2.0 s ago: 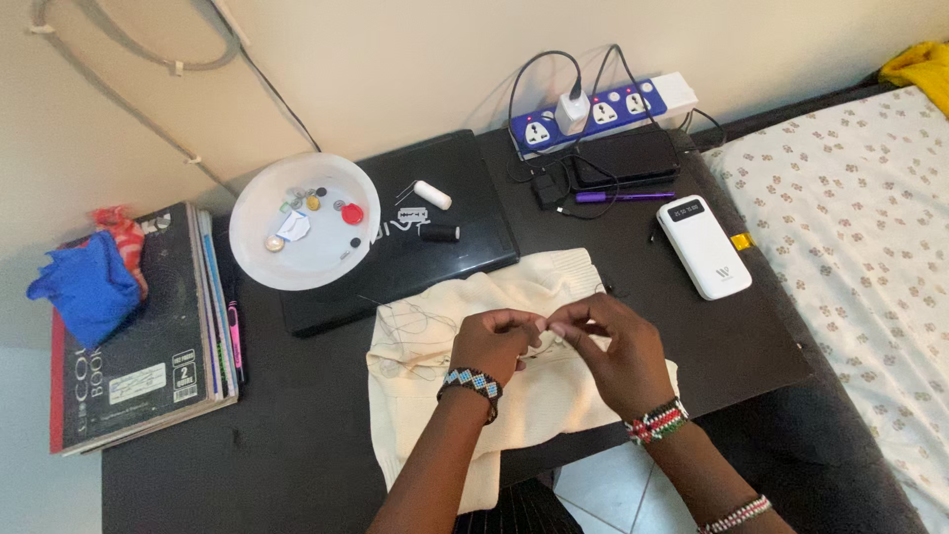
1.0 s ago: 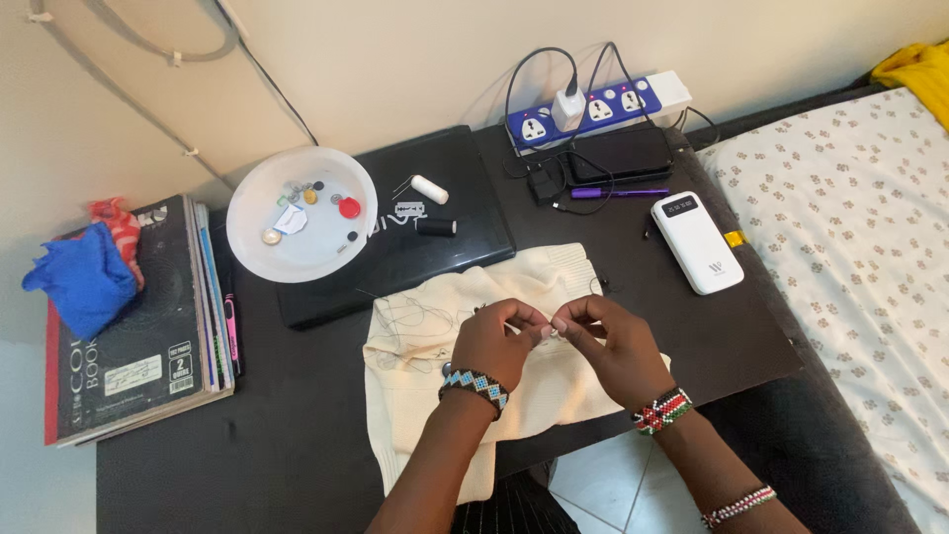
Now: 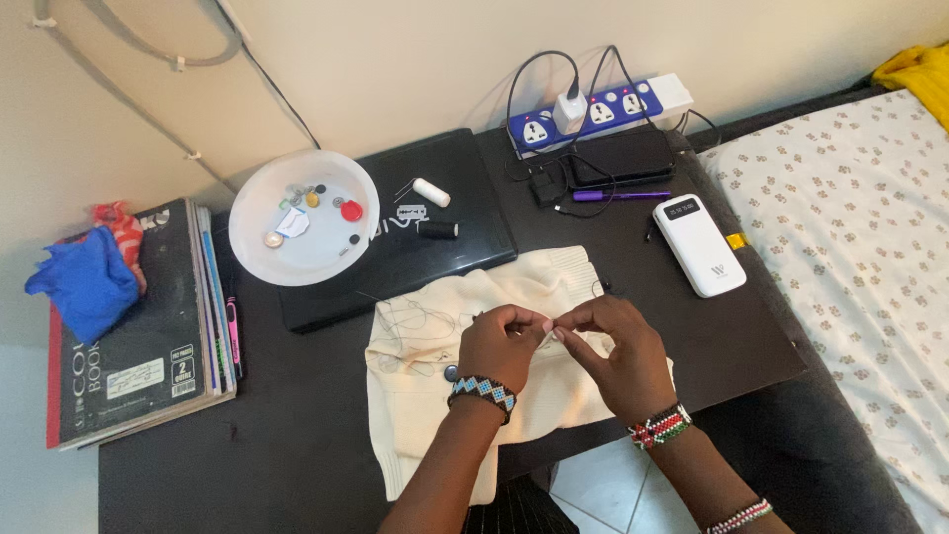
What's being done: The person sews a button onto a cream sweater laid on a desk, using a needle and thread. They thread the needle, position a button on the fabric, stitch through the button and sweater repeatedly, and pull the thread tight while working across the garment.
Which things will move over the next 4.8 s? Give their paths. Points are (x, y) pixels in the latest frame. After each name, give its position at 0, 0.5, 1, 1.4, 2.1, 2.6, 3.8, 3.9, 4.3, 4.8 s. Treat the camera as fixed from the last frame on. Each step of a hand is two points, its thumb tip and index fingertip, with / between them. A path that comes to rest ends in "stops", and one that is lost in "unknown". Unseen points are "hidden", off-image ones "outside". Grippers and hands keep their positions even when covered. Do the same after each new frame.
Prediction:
left hand: (548, 326)/(540, 329) (551, 327)/(543, 325) (552, 326)/(548, 326) (554, 322)/(548, 322) (556, 321)/(551, 324) (555, 322)/(548, 322) (534, 323)/(540, 325) (536, 322)/(541, 327) (568, 332)/(551, 294) (553, 330)/(546, 333)
right hand: (556, 340)/(562, 329) (562, 332)/(567, 324) (564, 331)/(567, 326) (570, 327)/(566, 317) (568, 333)/(575, 319) (576, 325)/(586, 319) (584, 330)/(592, 324) (585, 328)/(593, 320) (572, 330)/(576, 322) (565, 341)/(564, 326)

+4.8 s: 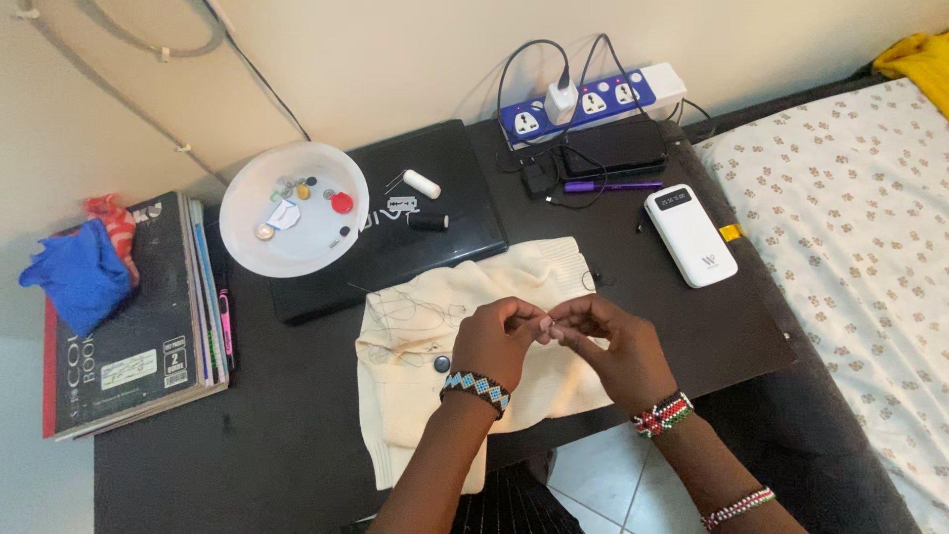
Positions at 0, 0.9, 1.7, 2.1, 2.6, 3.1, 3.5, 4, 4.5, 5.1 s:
needle with black thread: (550, 326) (554, 321) (546, 318) (553, 321) (554, 325) (538, 312) (522, 333) (534, 334) (538, 335) (531, 342)
left hand: (546, 321)/(540, 325) (531, 310)/(527, 292) (547, 305)/(547, 305) (549, 321)/(548, 330) (539, 322)/(546, 325) (532, 314)/(537, 319) (517, 329)/(519, 338) (517, 334)/(526, 340) (530, 329)/(525, 328) (523, 341)/(520, 343)
right hand: (557, 333)/(557, 318) (569, 318)/(568, 311) (557, 327)/(559, 319) (559, 321)/(563, 310) (558, 323)/(564, 317) (548, 310)/(551, 308) (527, 331)/(532, 325) (534, 334)/(540, 331) (542, 329)/(546, 329) (539, 342)/(544, 332)

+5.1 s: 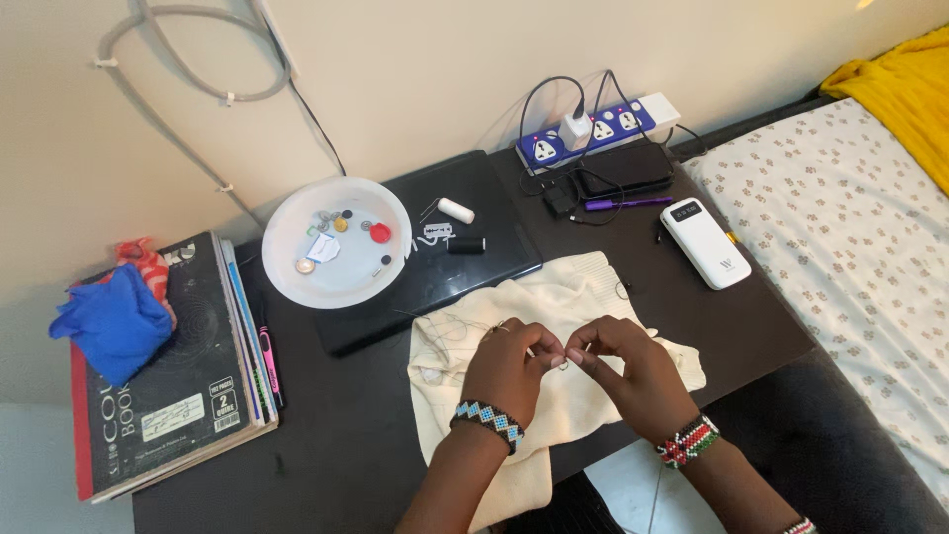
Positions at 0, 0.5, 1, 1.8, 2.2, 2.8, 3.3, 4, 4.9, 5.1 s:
left hand: (557, 356)/(554, 360) (556, 351)/(551, 357) (556, 351)/(548, 355) (551, 341)/(555, 348) (552, 336)/(562, 344) (560, 348)/(565, 351) (561, 344)/(563, 349) (555, 339)/(554, 341) (558, 351)/(556, 353) (554, 347)/(560, 352)
right hand: (573, 356)/(575, 346) (564, 357)/(571, 349) (581, 344)/(587, 341) (563, 358)/(568, 346) (573, 347)/(578, 340) (588, 342)/(593, 337) (578, 351)/(584, 344) (576, 346)/(570, 344) (571, 355)/(573, 354) (570, 357)/(572, 353)

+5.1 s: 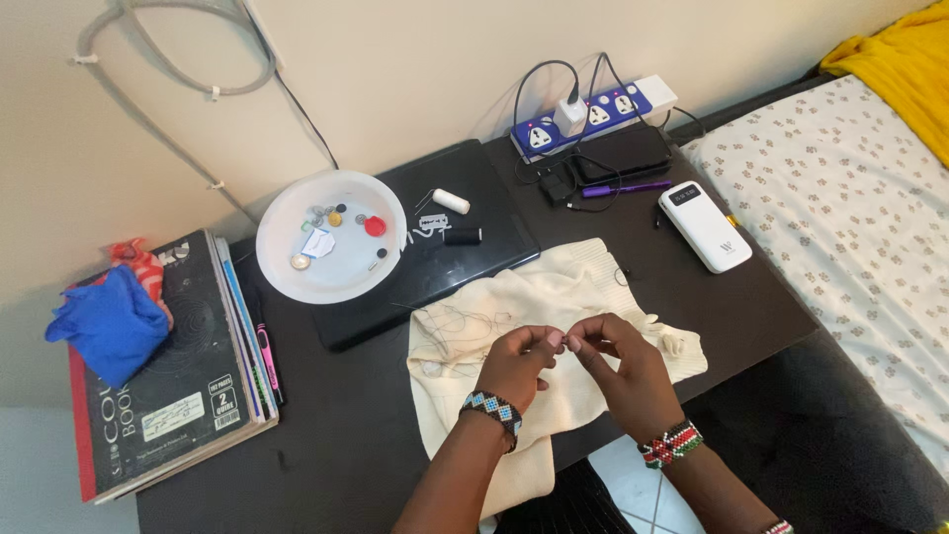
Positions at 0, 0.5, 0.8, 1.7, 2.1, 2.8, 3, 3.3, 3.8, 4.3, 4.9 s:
needle with black thread: (565, 340) (572, 340) (571, 341) (586, 332) (591, 334) (581, 312) (576, 312) (554, 323) (582, 307) (546, 301) (511, 323)
left hand: (555, 336)/(562, 340) (564, 337)/(565, 341) (565, 336)/(564, 343) (568, 341)/(567, 345) (563, 341)/(566, 345) (513, 313)/(504, 348) (485, 304)/(471, 344) (536, 320)/(521, 349) (494, 309)/(485, 347) (413, 288)/(414, 318) (439, 285)/(436, 313)
right hand: (571, 345)/(573, 341) (577, 344)/(583, 335) (586, 342)/(588, 327) (608, 326)/(609, 322) (611, 329)/(616, 327) (682, 297)/(666, 310) (735, 311)/(723, 315) (600, 327)/(606, 284) (687, 301)/(669, 309) (684, 286)/(690, 323) (681, 308)/(693, 290)

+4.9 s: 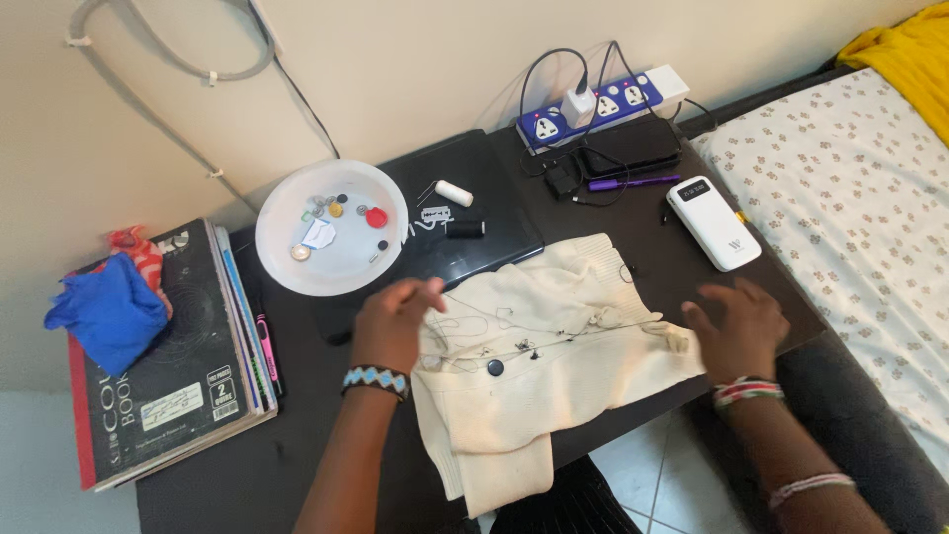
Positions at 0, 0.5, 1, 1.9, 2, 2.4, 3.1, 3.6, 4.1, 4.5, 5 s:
needle with black thread: (512, 319) (525, 325) (591, 314) (564, 291) (571, 289) (530, 322) (590, 332) (567, 287) (575, 298) (601, 338) (559, 327)
left hand: (439, 280)/(436, 308) (515, 302)/(508, 331) (493, 297)/(478, 333) (487, 297)/(479, 334) (487, 292)/(477, 331) (522, 304)/(515, 341) (501, 301)/(495, 335) (491, 296)/(483, 329) (483, 307)/(498, 317) (502, 326)/(529, 323) (540, 352)/(567, 357)
right hand: (684, 306)/(696, 289) (541, 326)/(532, 340) (752, 264)/(755, 291) (645, 277)/(635, 301) (675, 269)/(671, 304) (552, 337)/(545, 290) (634, 298)/(638, 278) (633, 274)/(618, 296) (650, 284)/(640, 311) (617, 289)/(605, 284) (550, 311)/(537, 310)

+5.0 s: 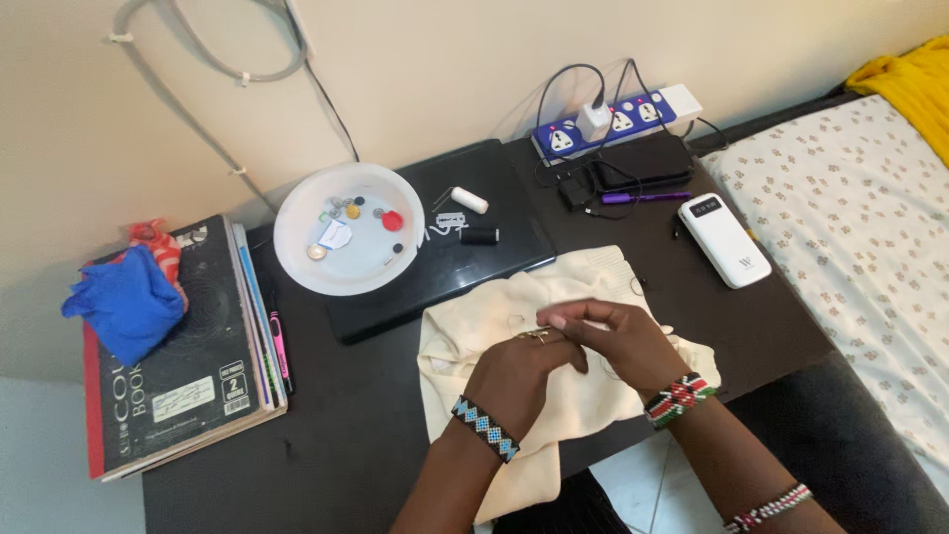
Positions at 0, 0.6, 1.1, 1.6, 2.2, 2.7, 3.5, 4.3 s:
needle with black thread: (571, 334) (640, 351) (626, 345) (641, 352) (645, 357) (646, 361) stops
left hand: (551, 358)/(578, 364) (514, 345)/(525, 324) (486, 362)/(494, 353) (512, 387)/(501, 374) (508, 373)/(504, 375) (506, 383)/(506, 376) (522, 389)/(506, 381) (515, 377)/(503, 372)
right hand: (561, 318)/(548, 316) (804, 223)/(803, 220) (546, 367)/(544, 362) (535, 375)/(536, 359) (524, 371)/(526, 373) (525, 377)/(524, 373) (531, 375)/(526, 376) (530, 396)/(534, 401)

